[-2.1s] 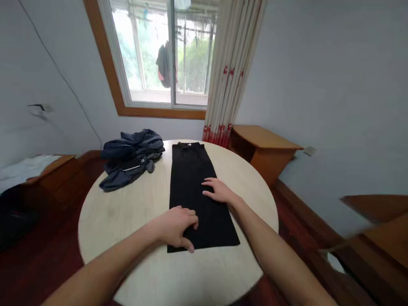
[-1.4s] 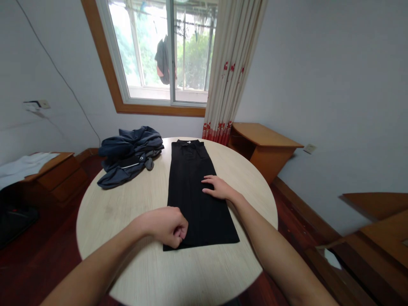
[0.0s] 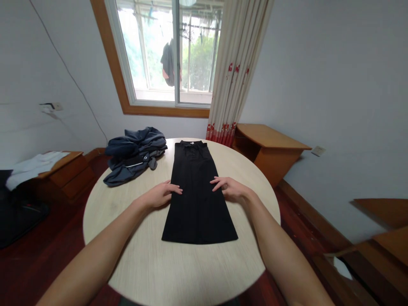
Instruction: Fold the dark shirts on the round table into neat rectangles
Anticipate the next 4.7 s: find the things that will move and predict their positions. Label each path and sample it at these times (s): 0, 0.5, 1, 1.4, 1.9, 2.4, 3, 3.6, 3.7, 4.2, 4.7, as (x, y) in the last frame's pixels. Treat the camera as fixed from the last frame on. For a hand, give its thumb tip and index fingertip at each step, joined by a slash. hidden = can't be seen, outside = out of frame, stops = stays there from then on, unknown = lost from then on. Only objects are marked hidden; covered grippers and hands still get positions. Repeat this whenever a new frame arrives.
black shirt: (197, 189) (194, 185) (194, 186) (195, 204) (196, 205) (194, 201) (195, 202) (194, 201) (193, 198) (193, 181) (194, 180)
left hand: (171, 196)/(182, 196) (174, 174)/(171, 180) (176, 196)/(172, 190) (171, 204)/(170, 203) (173, 175)/(171, 170) (172, 177)/(169, 170) (167, 178)/(168, 170) (192, 200)/(190, 189) (192, 197)/(190, 186) (195, 184)/(194, 176) (181, 189)/(179, 180)
right hand: (216, 196)/(212, 193) (210, 175)/(214, 180) (214, 186)/(218, 183) (217, 196)/(217, 193) (210, 177)/(207, 171) (208, 176)/(205, 167) (207, 176)/(207, 167) (197, 191)/(201, 179) (196, 188)/(200, 177) (196, 175)/(197, 166) (211, 179)/(212, 172)

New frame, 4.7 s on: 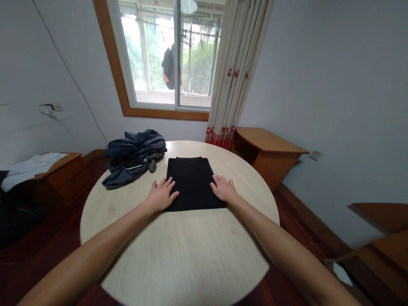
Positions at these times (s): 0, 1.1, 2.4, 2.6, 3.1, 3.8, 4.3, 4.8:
left hand: (180, 192)/(179, 183) (170, 201)/(164, 199) (183, 190)/(184, 187) (186, 196)/(187, 186) (162, 196)/(173, 186) (169, 178)/(171, 182) (171, 183)/(169, 170) unknown
right hand: (210, 183)/(211, 176) (218, 185)/(215, 182) (197, 187)/(196, 179) (193, 191)/(192, 181) (218, 187)/(214, 176) (214, 178)/(211, 178) (212, 176)/(214, 168) (210, 178)/(212, 166)

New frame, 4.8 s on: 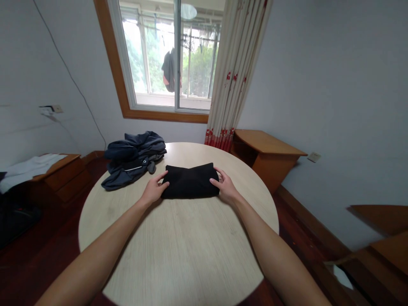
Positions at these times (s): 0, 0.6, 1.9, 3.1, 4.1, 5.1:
black shirt: (191, 182) (188, 185) (190, 197) (197, 177) (246, 168) (246, 168)
right hand: (210, 180)/(212, 167) (205, 181)/(204, 172) (192, 189)/(192, 179) (202, 193)/(200, 180) (218, 178)/(221, 173) (209, 184)/(212, 178)

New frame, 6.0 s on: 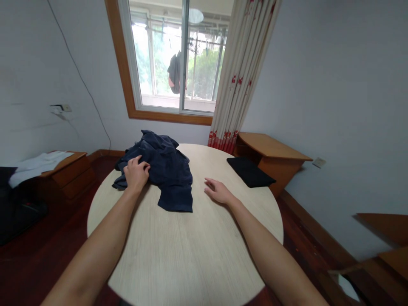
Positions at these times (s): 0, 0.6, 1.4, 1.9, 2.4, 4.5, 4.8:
navy button-up shirt: (167, 168) (171, 174) (204, 184) (207, 188) (211, 194) (187, 214) (188, 216)
gray-blue garment with white trim: (121, 181) (133, 173) (154, 194) (161, 194) (151, 146) (139, 158) (139, 158)
left hand: (148, 167)/(150, 166) (176, 171)/(179, 173) (177, 192)/(173, 171) (174, 187)/(176, 172) (143, 120)/(130, 113) (198, 197)/(204, 185) (185, 184)/(189, 182)
right hand: (205, 189)/(203, 178) (208, 178)/(207, 170) (236, 169)/(237, 167) (232, 176)/(229, 172) (227, 177)/(226, 175) unknown

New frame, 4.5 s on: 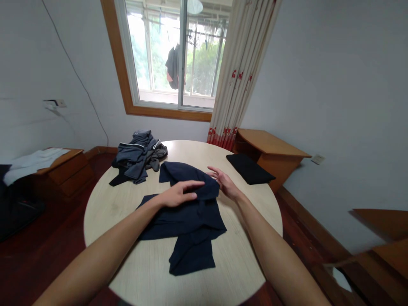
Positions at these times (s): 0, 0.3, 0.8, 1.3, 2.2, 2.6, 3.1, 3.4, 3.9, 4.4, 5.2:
navy button-up shirt: (186, 212) (187, 214) (189, 213) (188, 219) (191, 212) (190, 211) (188, 199) (189, 206) (190, 207) (192, 200) (188, 186)
left hand: (198, 195)/(203, 183) (184, 182)/(188, 180) (181, 183)/(181, 179) (193, 183)/(192, 176) (167, 177)/(159, 176) (166, 191)/(162, 188) (152, 156)/(151, 154) (169, 179)/(166, 179) (174, 192)/(171, 191) (159, 167)/(163, 163) (179, 144)/(180, 140)

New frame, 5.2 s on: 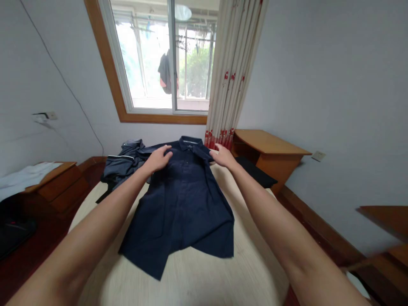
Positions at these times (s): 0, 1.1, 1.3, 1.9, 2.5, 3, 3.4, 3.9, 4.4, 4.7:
navy button-up shirt: (184, 197) (192, 201) (192, 203) (194, 217) (194, 212) (196, 233) (194, 234) (195, 228) (195, 230) (195, 224)
left hand: (171, 152)/(172, 147) (154, 235)/(164, 221) (149, 241)/(151, 234) (187, 225)/(185, 223) (168, 202)/(164, 191) (170, 230)/(164, 210) (169, 186)/(162, 184) (153, 170)/(152, 165) (185, 181)/(182, 177) (179, 180)/(174, 174)
right hand: (210, 151)/(214, 144) (237, 208)/(234, 199) (250, 212)/(242, 198) (212, 207)/(212, 193) (224, 196)/(229, 187) (229, 216)/(234, 202) (211, 185)/(215, 181) (221, 168)/(220, 167) (204, 177)/(205, 170) (207, 179)/(211, 172)

